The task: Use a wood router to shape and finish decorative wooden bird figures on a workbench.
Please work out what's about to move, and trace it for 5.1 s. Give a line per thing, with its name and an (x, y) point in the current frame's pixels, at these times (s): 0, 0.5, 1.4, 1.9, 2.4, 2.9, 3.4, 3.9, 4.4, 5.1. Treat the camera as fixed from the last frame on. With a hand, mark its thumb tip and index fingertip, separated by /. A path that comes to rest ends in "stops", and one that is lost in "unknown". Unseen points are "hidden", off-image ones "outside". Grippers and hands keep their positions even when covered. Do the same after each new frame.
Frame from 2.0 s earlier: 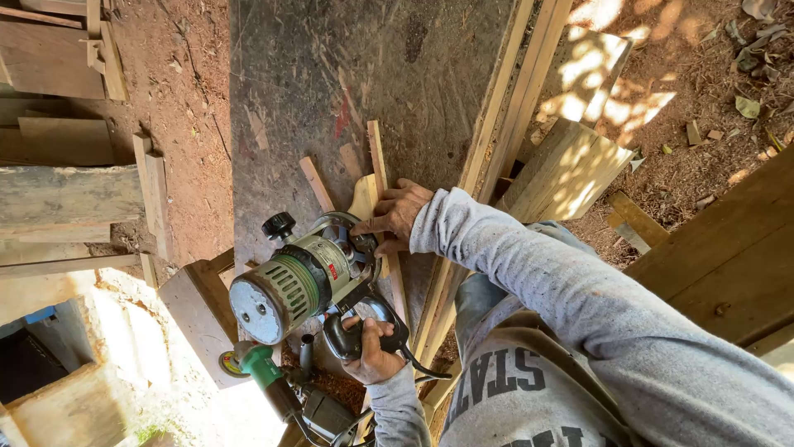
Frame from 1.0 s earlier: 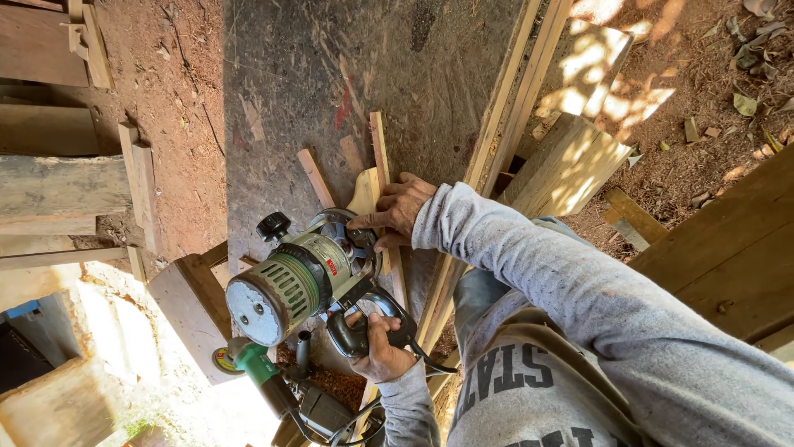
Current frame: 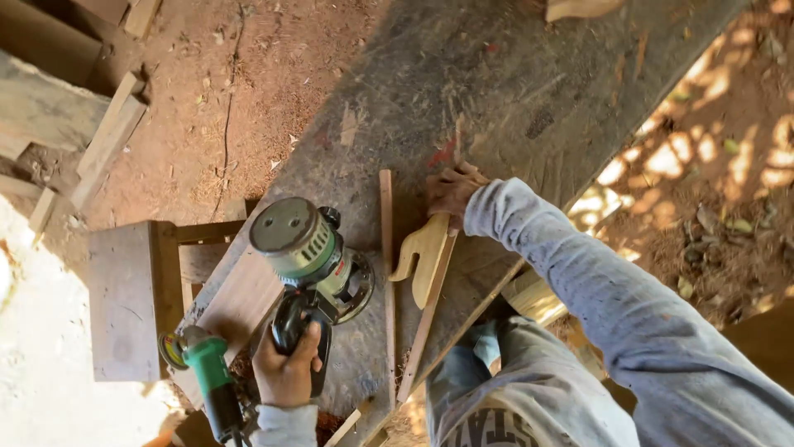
green and silver wood router: (313, 258) (314, 257) (318, 261) (316, 262) (333, 274) (351, 273) (360, 271) (358, 264) stops
pale wooden bird figure: (424, 255) (404, 281) (431, 256) (411, 288) (413, 295) (417, 309) (422, 312) (417, 312) (419, 316) (424, 318)
left hand: (316, 329)/(303, 317) (319, 313)/(310, 314) (325, 319)/(317, 319) (348, 314)/(339, 316) (379, 326)/(366, 324) (393, 340)/(381, 332) (384, 345)/(377, 335) (375, 343)/(371, 329) stops
right hand: (453, 229)/(431, 211) (411, 304)/(393, 272) (438, 263)/(414, 210) (411, 308)/(407, 239) (422, 281)/(401, 235) (413, 284)/(404, 254) (418, 278)/(417, 261) (421, 271)/(420, 259) (420, 270)/(421, 257) (424, 269)/(425, 256)

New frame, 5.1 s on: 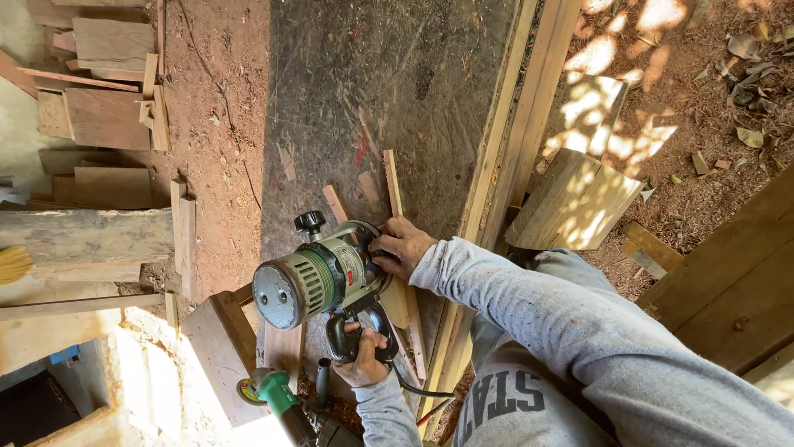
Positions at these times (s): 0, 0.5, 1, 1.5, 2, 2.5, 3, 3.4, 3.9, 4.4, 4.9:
green and silver wood router: (320, 278) (323, 280) (323, 286) (327, 299) (333, 311) (338, 322) (339, 335) (341, 342) (345, 344) (348, 343) (317, 321)
pale wooden bird figure: (395, 302) (395, 302) (393, 303) (393, 302) (361, 242) (362, 243) (362, 246) (363, 246) (365, 246) (367, 245) (381, 265)
left hand: (366, 334)/(357, 327) (369, 337)/(360, 330) (373, 341)/(363, 336) (383, 350)/(373, 344) (391, 360)/(379, 355) (397, 370)/(384, 363) (407, 375)/(394, 371) (414, 377)/(398, 374) (417, 379)/(401, 373) (422, 378)/(407, 373) (352, 378)/(324, 365)
right hand: (378, 260)/(372, 248) (381, 262)/(374, 251) (380, 266)/(373, 259) (380, 271)/(371, 261) (389, 282)/(381, 276) (393, 292)/(387, 285) (392, 294)/(385, 289) (394, 298)/(387, 291) (397, 297)/(389, 292) (401, 297)/(392, 291) (404, 285)/(371, 267)

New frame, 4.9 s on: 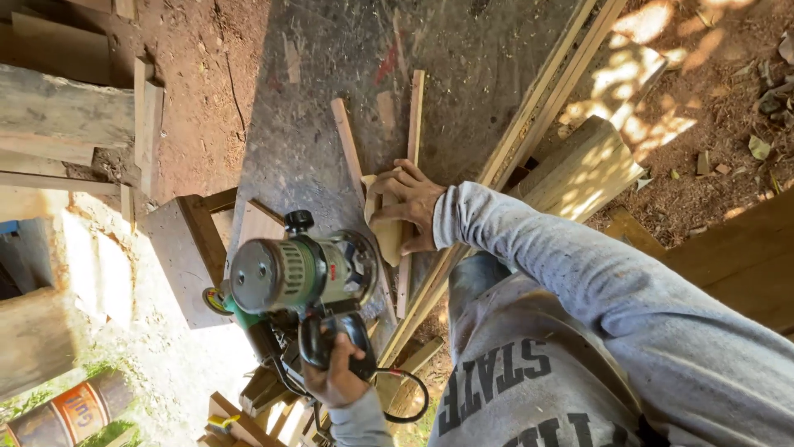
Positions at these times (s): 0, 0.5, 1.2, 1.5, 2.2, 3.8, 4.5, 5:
green and silver wood router: (308, 273) (287, 249) (308, 229) (307, 227) (310, 231) hidden hidden (348, 230)
pale wooden bird figure: (386, 223) (404, 230) (373, 214) (384, 195) (430, 174) (688, 196) (646, 262) (599, 103)
left hand: (341, 337)/(310, 319) (291, 298)/(285, 304) (289, 257)/(280, 241) (293, 250)/(286, 239) (295, 256)/(294, 239) unknown
right hand: (406, 249)/(374, 224) (383, 215)/(375, 216) (373, 221)/(349, 181) (382, 211)/(362, 176) (444, 150)/(403, 178) (701, 241)/(791, 185) (676, 320)/(744, 293) (629, 132)/(692, 84)

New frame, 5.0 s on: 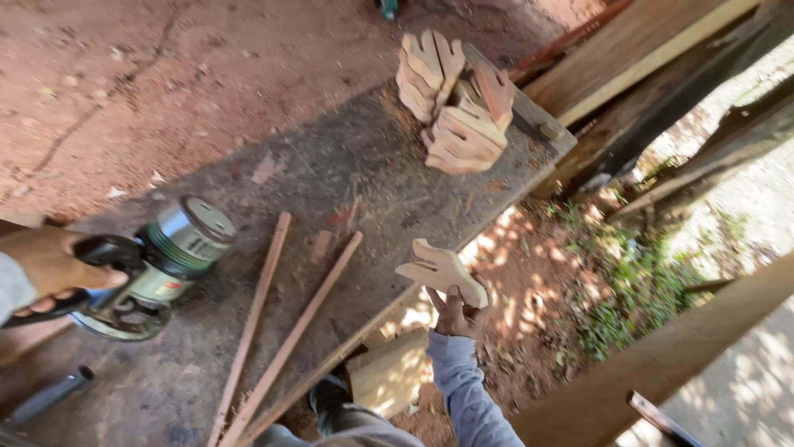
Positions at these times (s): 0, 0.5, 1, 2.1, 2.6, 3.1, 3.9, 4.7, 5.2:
green and silver wood router: (167, 267) (151, 258) (161, 251) (152, 235) (179, 226) (175, 226) (181, 226) (162, 229) (111, 222)
pale wooden bird figure: (444, 272) (384, 288) (392, 279) (375, 267) (322, 241) (311, 244) (286, 229) (316, 233) (273, 272)
left hand: (115, 281)/(109, 262) (101, 280)/(88, 256) (105, 272)/(92, 253) (105, 260)/(94, 244) (159, 255)/(129, 236) (151, 262)/(124, 241) (160, 265)/(134, 239) (147, 267)/(112, 246) (113, 282)/(82, 279)
right hand: (453, 293)/(481, 283) (379, 324)/(401, 308) (374, 316)/(388, 293) (393, 285)/(401, 264) (344, 229)/(338, 210) (337, 223)/(325, 213) (289, 290)/(289, 273) (313, 252)/(322, 213) (282, 294)/(283, 271)

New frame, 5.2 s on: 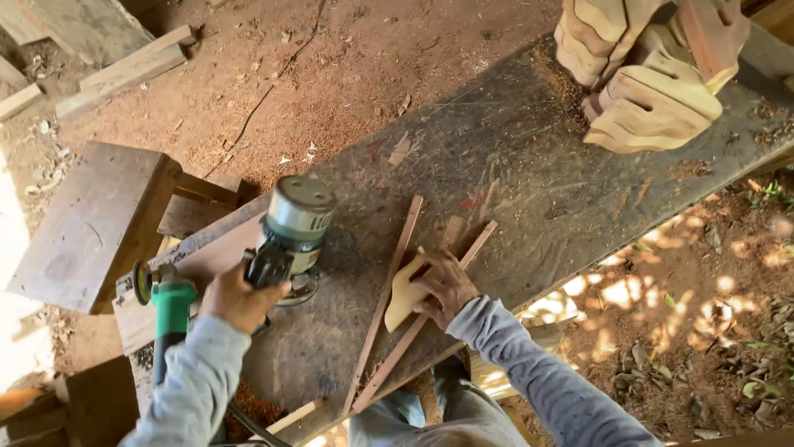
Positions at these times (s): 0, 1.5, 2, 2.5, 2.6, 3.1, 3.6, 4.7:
green and silver wood router: (290, 238) (367, 253) (373, 257) (374, 263) (374, 263) (373, 260) stops
pale wooden bird figure: (406, 291) (413, 317) (416, 323) (425, 329) (426, 332) (421, 333) (422, 333) (427, 325)
left hand: (288, 287)/(270, 281) (358, 335)/(354, 322) (358, 338)/(359, 325) (361, 343)/(358, 334) (362, 344)/(359, 334) (363, 342)/(360, 329) (362, 342)/(357, 327) (360, 336)/(351, 313)
right hand: (412, 314)/(415, 289) (427, 289)/(427, 263) (428, 287)/(435, 274) (434, 292)/(435, 280) (433, 292)/(435, 281) (431, 290)/(430, 278) (432, 290)/(431, 276) (440, 295)/(450, 268)

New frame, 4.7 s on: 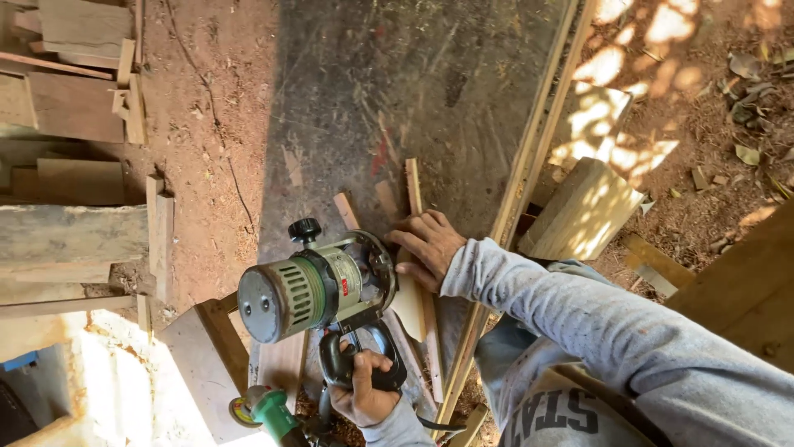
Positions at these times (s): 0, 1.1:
green and silver wood router: (320, 291) (269, 270)
left hand: (359, 358)/(344, 345) (271, 306)/(264, 309)
right hand: (399, 267)/(389, 236) (395, 287)/(387, 255)

